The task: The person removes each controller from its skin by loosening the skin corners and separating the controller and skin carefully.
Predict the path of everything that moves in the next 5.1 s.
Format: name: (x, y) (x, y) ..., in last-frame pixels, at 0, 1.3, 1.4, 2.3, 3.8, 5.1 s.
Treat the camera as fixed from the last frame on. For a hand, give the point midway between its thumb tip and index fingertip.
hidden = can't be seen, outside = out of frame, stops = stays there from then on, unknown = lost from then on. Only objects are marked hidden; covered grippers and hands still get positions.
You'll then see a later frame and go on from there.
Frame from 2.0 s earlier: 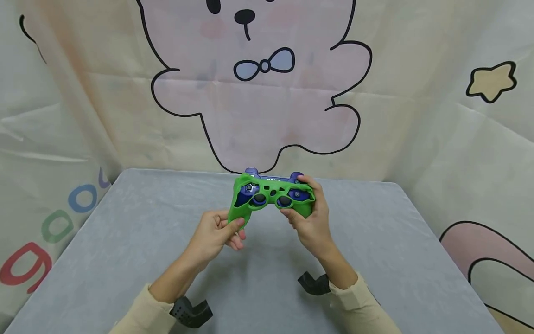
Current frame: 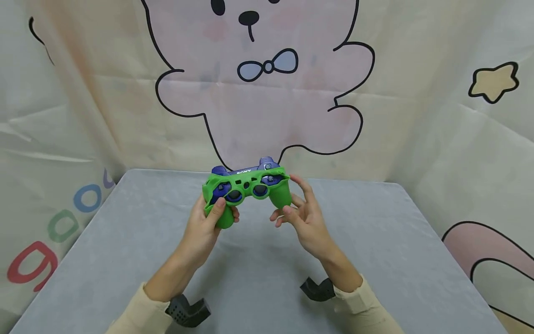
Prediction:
blue game controller: (246, 183) (240, 184) (240, 182) (258, 195) (258, 192) (246, 185)
green silicone controller skin: (247, 187) (239, 189) (239, 187) (257, 200) (257, 198) (247, 192)
left hand: (231, 191) (220, 191) (220, 190) (237, 196) (235, 194) (234, 199)
right hand: (288, 191) (283, 230) (281, 225) (297, 204) (292, 208) (283, 218)

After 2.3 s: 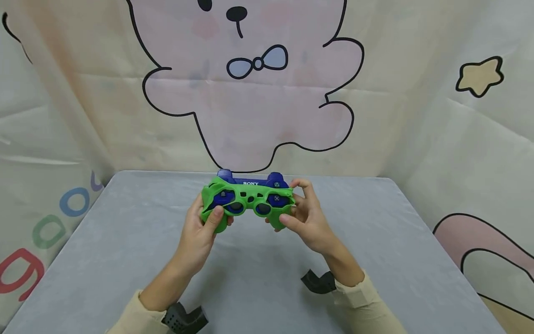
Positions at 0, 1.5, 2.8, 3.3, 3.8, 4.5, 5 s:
blue game controller: (249, 194) (249, 191) (237, 184) (234, 184) (237, 188) (224, 181) (230, 182)
green silicone controller skin: (249, 199) (248, 197) (238, 191) (235, 190) (239, 194) (225, 186) (230, 188)
left hand: (228, 196) (226, 194) (225, 198) (220, 197) (225, 202) (205, 191) (211, 189)
right hand: (289, 202) (284, 206) (275, 217) (277, 223) (269, 225) (277, 225) (266, 221)

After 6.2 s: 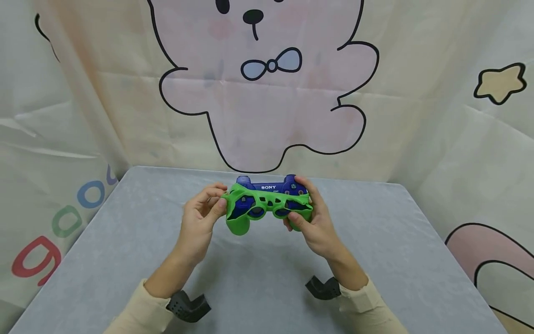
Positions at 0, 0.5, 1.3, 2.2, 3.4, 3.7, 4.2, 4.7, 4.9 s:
blue game controller: (269, 197) (283, 188) (264, 196) (265, 195) (276, 183) (273, 186) (281, 195) stops
green silicone controller skin: (269, 204) (278, 198) (264, 205) (264, 206) (275, 193) (271, 191) (275, 207) stops
left hand: (229, 199) (228, 201) (233, 200) (244, 205) (249, 205) (246, 212) (251, 210) stops
right hand: (296, 193) (313, 185) (290, 195) (289, 196) (305, 185) (298, 190) (300, 198) stops

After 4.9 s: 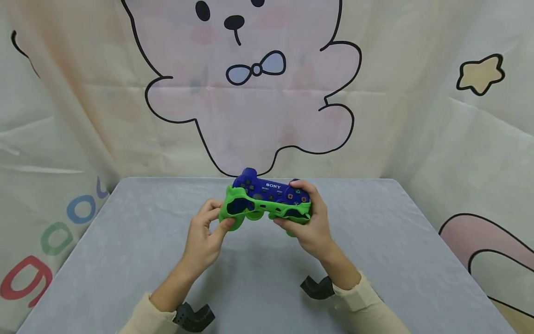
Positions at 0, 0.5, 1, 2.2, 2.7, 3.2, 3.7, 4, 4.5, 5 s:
blue game controller: (270, 196) (271, 191) (273, 189) (275, 189) (280, 183) (253, 206) (242, 198) (244, 199) (247, 203) (242, 198)
green silicone controller skin: (264, 209) (268, 204) (270, 199) (269, 205) (280, 204) (266, 221) (257, 213) (260, 214) (260, 221) (259, 216)
left hand: (241, 217) (243, 223) (247, 226) (227, 215) (245, 219) (238, 212) (226, 205) (229, 207) (229, 207) (224, 202)
right hand: (286, 201) (288, 195) (293, 191) (297, 192) (301, 189) (277, 204) (283, 196) (286, 201) (287, 214) (286, 211)

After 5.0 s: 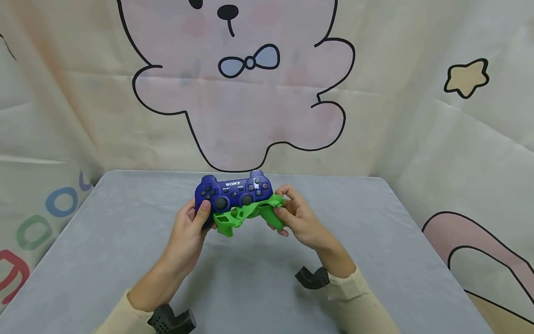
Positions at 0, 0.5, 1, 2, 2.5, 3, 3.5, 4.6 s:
blue game controller: (234, 193) (225, 185) (221, 185) (230, 181) (236, 180) stops
green silicone controller skin: (250, 212) (249, 206) (252, 203) (271, 209) (272, 209) (267, 210) (266, 209) (242, 209)
left hand: (215, 197) (208, 193) (203, 193) (211, 188) (223, 187) (225, 185) (220, 182) (217, 197)
right hand: (278, 206) (273, 203) (268, 196) (273, 206) (277, 203) (274, 203) (275, 203) (267, 206)

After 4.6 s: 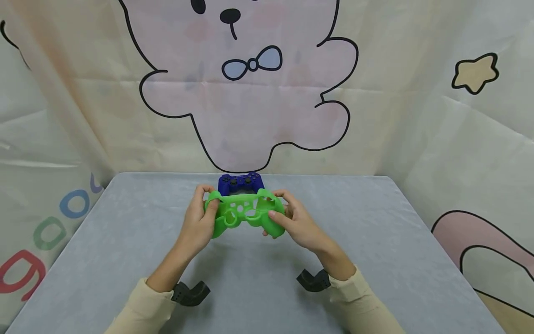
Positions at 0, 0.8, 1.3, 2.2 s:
green silicone controller skin: (245, 210) (255, 203) (270, 203) (269, 214)
left hand: (221, 198) (230, 198) (249, 198) (252, 219)
right hand: (271, 206) (283, 194) (293, 198) (291, 211)

